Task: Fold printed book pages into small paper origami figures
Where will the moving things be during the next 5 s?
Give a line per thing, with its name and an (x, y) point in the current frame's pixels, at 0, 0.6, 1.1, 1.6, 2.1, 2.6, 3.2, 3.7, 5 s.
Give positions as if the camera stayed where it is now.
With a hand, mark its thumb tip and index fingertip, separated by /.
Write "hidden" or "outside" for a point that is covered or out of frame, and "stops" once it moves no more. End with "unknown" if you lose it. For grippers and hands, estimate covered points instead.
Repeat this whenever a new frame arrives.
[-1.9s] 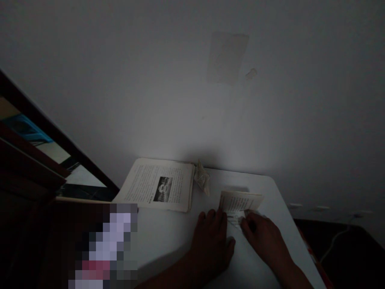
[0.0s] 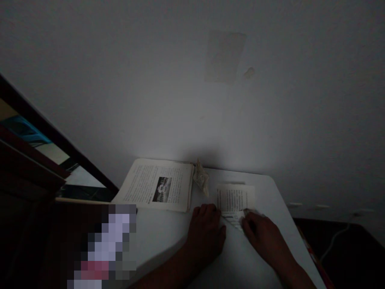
left hand: (223, 228)/(223, 216) (223, 226)/(222, 215) (229, 237)/(227, 217) (230, 237)/(226, 217) (230, 236)/(227, 219) (232, 240)/(231, 224) (235, 248)/(234, 226) (244, 261)/(239, 233) (239, 269)/(236, 238)
right hand: (243, 219)/(246, 229) (243, 219)/(244, 226) (244, 219)/(243, 224) (244, 219)/(244, 224) (243, 219)/(246, 228) (243, 219)/(245, 227) (243, 219)/(245, 228) (243, 219)/(245, 227) (252, 239)/(260, 242)

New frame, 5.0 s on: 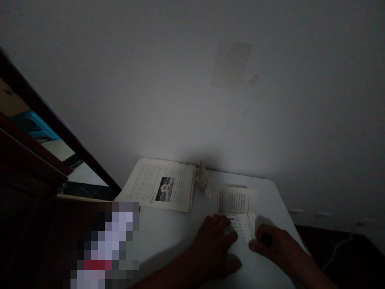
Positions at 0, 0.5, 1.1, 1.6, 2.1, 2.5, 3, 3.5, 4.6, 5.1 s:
printed book page being folded: (239, 213) (243, 216) (244, 220) (245, 223) (246, 224) (246, 220) (246, 218) (246, 219) (244, 237) (239, 240)
left hand: (240, 270)/(237, 239) (240, 269)/(237, 240) (234, 243)/(233, 232) (223, 222)/(221, 216) (224, 221)/(219, 227) (223, 219)/(219, 227) (223, 218)/(219, 227) (223, 218)/(219, 227) (218, 217)/(222, 216) (221, 224)/(222, 221)
right hand: (253, 242)/(261, 245) (261, 234)/(265, 235) (254, 214)/(252, 209) (257, 216)/(256, 211) (258, 217)/(257, 212) (253, 222)/(253, 210) (249, 223)/(248, 213) (249, 222)/(246, 213) (263, 224)/(252, 218) (258, 233)/(250, 230)

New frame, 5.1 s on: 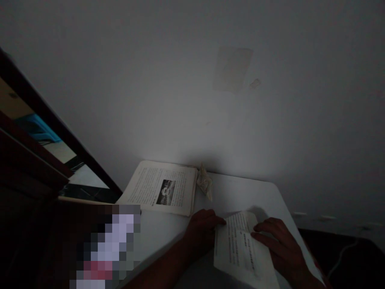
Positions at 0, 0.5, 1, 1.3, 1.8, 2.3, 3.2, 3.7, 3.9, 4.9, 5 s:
printed book page being folded: (242, 246) (240, 243) (240, 241) (242, 235) (242, 234) (246, 233) (240, 226) (236, 224) (237, 223) (239, 223) (240, 223)
left hand: (223, 229)/(224, 226) (218, 241)/(222, 239) (219, 241)/(220, 239) (222, 243)/(220, 240) (221, 245)/(217, 239) (223, 242)/(216, 239) (223, 237)/(215, 234) (224, 238)/(215, 234) (226, 238)/(216, 235) (221, 236)/(216, 239) (221, 237)/(216, 240)
right hand: (261, 239)/(253, 235) (260, 251)/(250, 245) (265, 279)/(251, 246) (256, 255)/(251, 247) (253, 250)/(252, 245) (252, 246)/(253, 231) (246, 241)/(253, 233) (232, 234)/(260, 212) (230, 234)/(258, 212) (249, 235)/(261, 213) (251, 235)/(261, 213)

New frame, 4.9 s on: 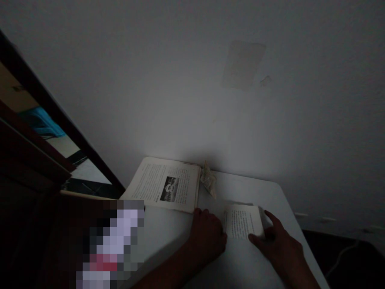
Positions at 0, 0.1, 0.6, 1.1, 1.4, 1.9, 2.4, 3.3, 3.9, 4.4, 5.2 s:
printed book page being folded: (243, 222) (244, 222) (246, 222) (245, 222) (245, 222) (256, 220) (257, 219) (266, 218) (269, 219) (270, 219) (271, 226)
left hand: (225, 234)/(220, 237) (226, 234)/(220, 237) (225, 234)/(220, 237) (224, 235)/(220, 237) (227, 238)/(222, 237) (231, 228)/(229, 226) (237, 232)/(233, 241) (246, 237)/(247, 245) (242, 237)/(241, 241) (244, 243)/(242, 245) (248, 245)/(246, 249)
right hand: (253, 233)/(265, 213) (255, 233)/(265, 212) (262, 234)/(269, 211) (263, 230)/(266, 213) (253, 223)/(259, 213) (267, 222)/(274, 214) (270, 222)/(274, 215) (254, 237)/(252, 237) (254, 236)/(255, 239) (255, 235)/(255, 239) (255, 240)/(256, 245)

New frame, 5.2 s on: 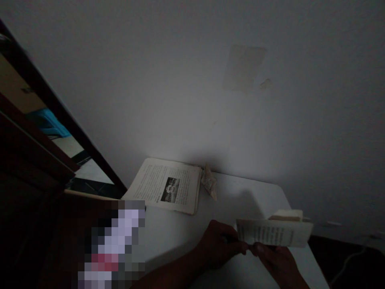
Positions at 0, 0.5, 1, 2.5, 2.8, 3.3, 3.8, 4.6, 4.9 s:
printed book page being folded: (273, 230) (265, 224) (258, 219) (257, 218) (259, 219) (258, 225) (258, 225) (245, 230) (241, 229)
left hand: (249, 249)/(247, 254) (245, 245)/(245, 251) (242, 241)/(241, 248) (239, 238)/(238, 246) (240, 246)/(240, 251) (240, 241)/(241, 252) (239, 240)/(241, 252) (226, 229)/(227, 228) (227, 231)/(227, 231)
right hand: (256, 244)/(257, 250) (273, 240)/(269, 239) (287, 230)/(278, 228) (287, 233)/(275, 236) (270, 232)/(270, 231) (266, 232)/(268, 233) (262, 237)/(263, 236) (261, 261)/(255, 246) (255, 271)/(240, 258)

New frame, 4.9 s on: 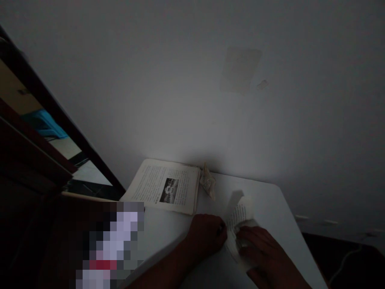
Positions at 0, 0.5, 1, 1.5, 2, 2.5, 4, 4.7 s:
left hand: (225, 230)/(225, 230) (223, 232)/(220, 232) (220, 236)/(220, 233) (220, 236)/(221, 229) (219, 233)/(220, 231) (219, 232)/(221, 230) (220, 233)/(219, 234) (222, 225)/(219, 226)
right hand: (252, 269)/(238, 256) (252, 270)/(231, 244) (241, 265)/(233, 245) (237, 267)/(234, 246) (241, 259)/(235, 251) (241, 247)/(237, 243) (245, 236)/(244, 236) (246, 233)/(246, 234)

